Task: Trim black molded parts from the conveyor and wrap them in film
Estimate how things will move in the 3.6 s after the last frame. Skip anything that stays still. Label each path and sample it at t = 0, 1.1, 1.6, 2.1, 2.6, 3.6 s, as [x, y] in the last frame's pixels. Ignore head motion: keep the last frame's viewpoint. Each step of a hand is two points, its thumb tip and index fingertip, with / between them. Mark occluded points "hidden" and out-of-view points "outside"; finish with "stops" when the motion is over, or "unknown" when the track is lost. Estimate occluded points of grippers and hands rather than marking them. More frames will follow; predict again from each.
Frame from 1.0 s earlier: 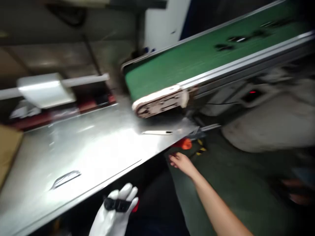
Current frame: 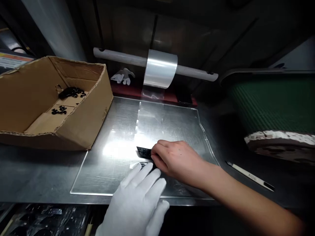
cream utility knife: [251, 176] [262, 174] [147, 157] [174, 161] [251, 173] [242, 170]
black molded part: [144, 165] [144, 165] [144, 165] [144, 165] [152, 168] outside
left hand: [161, 196]/[166, 182] [125, 168]/[126, 154] [134, 159]/[137, 153] [137, 160]/[137, 156] [147, 172]/[158, 168] outside/[82, 212]
right hand: [155, 153]/[157, 157] [263, 176]/[254, 172] [155, 159]/[147, 155] [184, 163]/[173, 158] [263, 184]/[252, 169] outside

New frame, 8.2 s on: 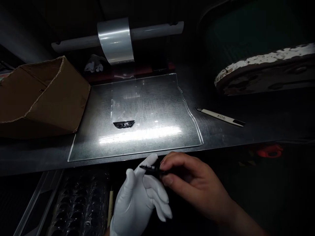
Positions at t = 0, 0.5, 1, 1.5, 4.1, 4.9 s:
cream utility knife: [221, 117] [221, 117] [221, 117] [221, 117] [168, 156] [147, 182]
black molded part: [152, 170] [148, 192] [152, 196] [156, 187] [132, 175] [125, 194]
left hand: [132, 168]/[158, 159] [136, 182]/[153, 164] [158, 208]/[161, 185] [163, 198]/[161, 181] [121, 165]/[141, 163] [118, 183]/[139, 164]
right hand: [163, 178]/[161, 174] [169, 186]/[156, 185] [157, 194]/[161, 188] [165, 193]/[165, 188] [174, 156]/[160, 145] [150, 186]/[138, 185]

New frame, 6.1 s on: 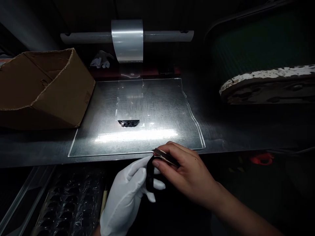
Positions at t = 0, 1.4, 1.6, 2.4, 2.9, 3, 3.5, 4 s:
cream utility knife: [166, 159] [166, 168] [166, 168] [167, 172] [172, 171] [172, 172] [156, 174] [170, 173]
black molded part: [150, 174] hidden [154, 188] [149, 186] [139, 178] [139, 175] [145, 168] [154, 171]
right hand: [156, 162]/[155, 159] [155, 170]/[154, 176] [157, 172]/[157, 178] [158, 176]/[155, 181] [159, 173]/[156, 172] [158, 174]/[155, 172] [149, 176]/[148, 182] [156, 177]/[160, 182]

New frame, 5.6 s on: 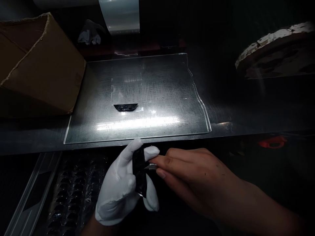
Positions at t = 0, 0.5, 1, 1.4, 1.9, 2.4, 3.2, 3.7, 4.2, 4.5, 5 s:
cream utility knife: [154, 167] [154, 164] [151, 176] [172, 153] [163, 153] [163, 149] [166, 164] [157, 163] [159, 165] [167, 161] [162, 168]
black molded part: [140, 172] [139, 171] [138, 166] [140, 171] [150, 178] [150, 176] [132, 154] [129, 155] [131, 155] [126, 162] [125, 171]
left hand: [135, 174]/[139, 141] [133, 174]/[139, 140] [132, 169]/[136, 140] [135, 173]/[139, 140] [153, 184]/[147, 144] [155, 180]/[152, 146] [130, 154]/[121, 130] [132, 154]/[118, 131] [133, 156]/[117, 130] [131, 163]/[123, 140] unknown
right hand: [160, 174]/[147, 168] [161, 173]/[149, 168] [161, 183]/[144, 174] [181, 160]/[161, 146] [173, 162]/[161, 150] [173, 153]/[163, 144] [174, 170]/[161, 162] [172, 174]/[169, 180] [171, 173]/[165, 179] [177, 169]/[159, 162] [171, 178]/[158, 174]

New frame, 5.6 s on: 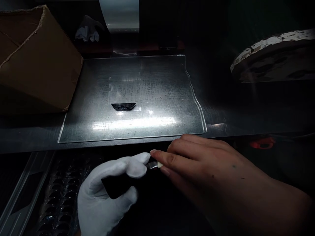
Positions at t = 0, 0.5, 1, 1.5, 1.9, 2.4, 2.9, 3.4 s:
cream utility knife: [157, 165] [159, 165] [162, 145] [160, 147] [178, 141] [172, 165] [162, 196] [159, 166]
black molded part: [122, 184] [123, 170] [141, 179] [144, 181] [140, 166] [142, 171] [144, 169] [116, 178]
left hand: [136, 184]/[122, 168] [131, 169]/[119, 151] [139, 173]/[152, 155] [143, 173]/[155, 158] [147, 171]/[143, 155] [150, 170]/[144, 148] [153, 174]/[156, 162] [137, 174]/[132, 157]
right hand: [166, 170]/[155, 163] [170, 171]/[159, 171] [178, 151]/[166, 150] [176, 150]/[168, 153] [168, 151]/[164, 151] [154, 174]/[153, 178] [163, 182]/[156, 183] [169, 175]/[156, 167]

